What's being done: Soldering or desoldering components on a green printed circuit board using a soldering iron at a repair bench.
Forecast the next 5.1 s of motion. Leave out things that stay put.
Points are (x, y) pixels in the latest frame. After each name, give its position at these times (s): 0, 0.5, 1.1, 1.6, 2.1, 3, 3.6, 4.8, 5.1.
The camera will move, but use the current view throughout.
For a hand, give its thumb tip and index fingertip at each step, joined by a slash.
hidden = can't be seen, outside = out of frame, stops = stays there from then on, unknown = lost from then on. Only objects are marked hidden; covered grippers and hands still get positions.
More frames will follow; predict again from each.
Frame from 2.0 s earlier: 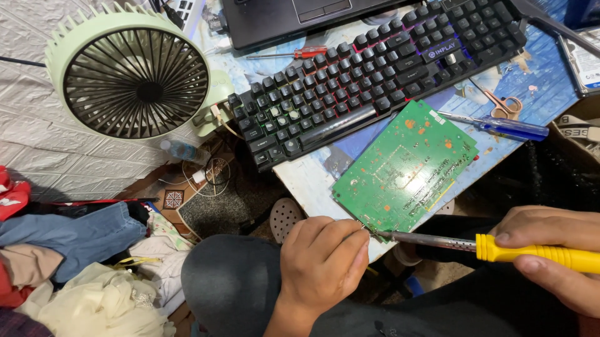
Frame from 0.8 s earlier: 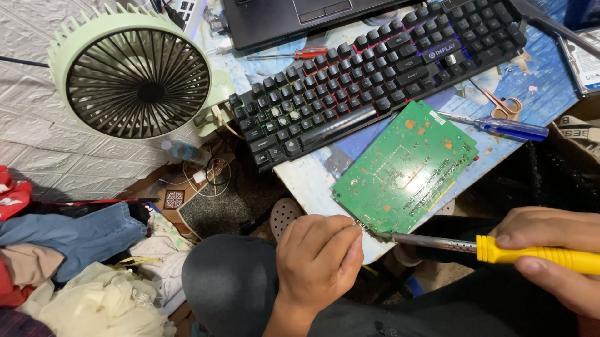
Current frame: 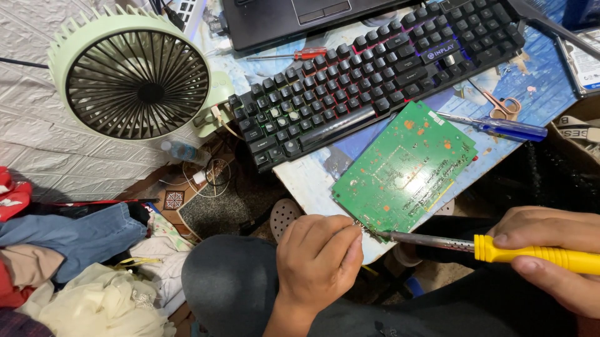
yellow-handled soldering iron: (486, 248) (488, 249) (495, 252) outside (586, 221) (510, 257) (585, 236) (553, 241) (550, 240)
small spool of solder wire: (358, 224) (357, 223) (356, 223) (336, 249) (337, 261) (415, 307) (436, 324) (404, 310) (413, 323)
left hand: (356, 233)/(358, 230) (356, 233)/(358, 230) (357, 232)/(358, 229) (349, 231)/(351, 230) (357, 247)/(354, 244) (456, 301)/(455, 298) outside/(468, 325) (448, 311)/(454, 293) (460, 325)/(451, 312)
right hand: (519, 262)/(496, 241) (528, 263)/(501, 239) (532, 265)/(505, 245) (550, 156)/(551, 130) unknown

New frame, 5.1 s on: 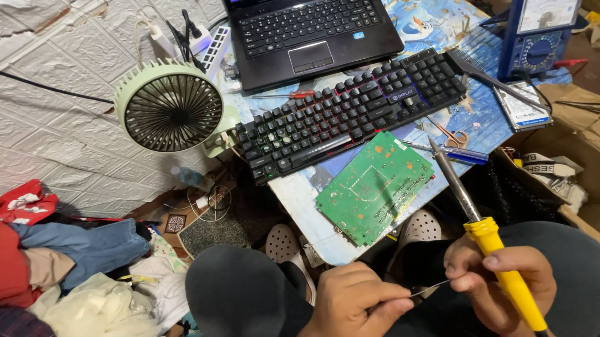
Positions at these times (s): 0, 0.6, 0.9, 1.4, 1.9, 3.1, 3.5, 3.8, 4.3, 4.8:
yellow-handled soldering iron: (483, 232) (522, 227) (549, 227) (482, 237) (437, 240) (431, 249) (429, 248) (428, 252) (425, 254) (424, 254)
small spool of solder wire: (379, 304) (288, 242) (296, 214) (286, 238) (292, 240) (296, 242) stops
left hand: (411, 298)/(408, 293) (307, 231)/(310, 230) (290, 217)/(297, 213) (307, 223)/(307, 215) (311, 229)/(310, 230) (311, 233)/(310, 236) (311, 234)/(310, 236) (311, 233)/(310, 236) (312, 233)/(311, 235) (315, 232)/(317, 233)
right hand: (461, 278)/(489, 264) (531, 231)/(555, 218) (553, 241)/(549, 232) (508, 252)/(500, 230) (453, 253)/(451, 235) (441, 260)/(444, 243) (437, 258)/(440, 240) (434, 261)/(439, 244) (431, 265)/(435, 247) (429, 266)/(434, 247)

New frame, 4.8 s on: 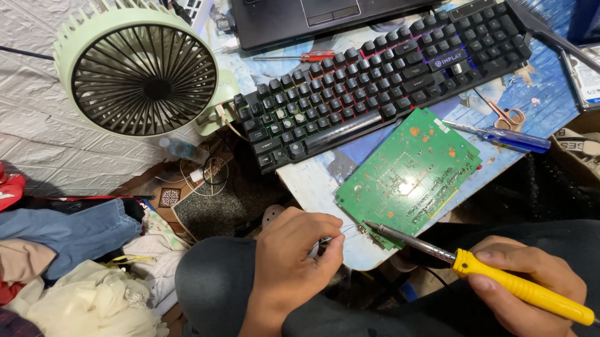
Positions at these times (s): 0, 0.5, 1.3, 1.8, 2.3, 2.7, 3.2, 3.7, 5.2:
yellow-handled soldering iron: (465, 263) (487, 257) (473, 260) (474, 258) (474, 258) (500, 240) (474, 250) (470, 250) (487, 198)
small spool of solder wire: (317, 247) (314, 247) (323, 252) (326, 252) (330, 251) (311, 240) (331, 244) stops
left hand: (335, 235)/(338, 237) (332, 233)/(335, 238) (343, 238)/(345, 241) (347, 238)/(346, 242) (351, 236)/(349, 240) (332, 224)/(333, 229) (347, 229)/(348, 234) stops
right hand: (471, 277)/(479, 256) (503, 266)/(507, 251) (485, 269)/(490, 252) (487, 266)/(490, 251) (486, 268)/(490, 252) (520, 250)/(516, 234) (488, 257)/(488, 241) (484, 259)/(485, 241) (524, 190)/(500, 184)

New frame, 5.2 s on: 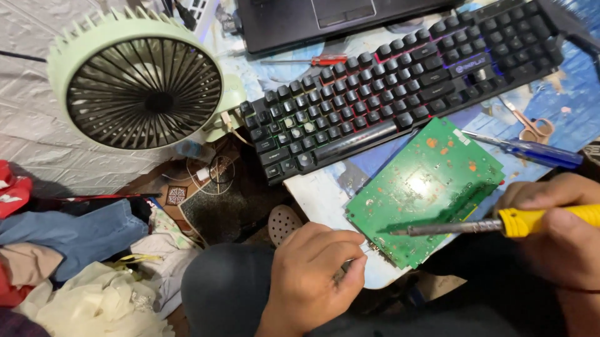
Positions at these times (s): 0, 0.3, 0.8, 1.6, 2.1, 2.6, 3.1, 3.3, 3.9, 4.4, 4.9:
yellow-handled soldering iron: (512, 223) (505, 229) (498, 232) (496, 235) (498, 243) (502, 258) (503, 266) (504, 281) (504, 306) stops
small spool of solder wire: (342, 270) (345, 265) (365, 244) stops
right hand: (556, 218)/(526, 207) (544, 224)/(518, 214) (535, 229)/(511, 217) (532, 233)/(509, 219) (537, 242)/(515, 230) (542, 262)/(519, 242) (540, 273)/(520, 252) (541, 291)/(523, 266) (529, 329)/(530, 295) stops

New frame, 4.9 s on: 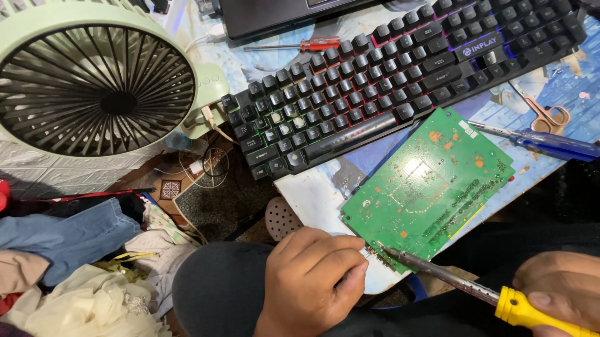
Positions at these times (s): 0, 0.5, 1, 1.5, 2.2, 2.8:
yellow-handled soldering iron: (510, 306) (510, 304) (510, 304) (510, 304) (519, 295) (513, 293)
right hand: (536, 329)/(538, 296) (535, 326)/(534, 292) (535, 326)/(536, 294) (535, 325)/(538, 291) (564, 304)/(544, 278) (551, 302)/(535, 276)

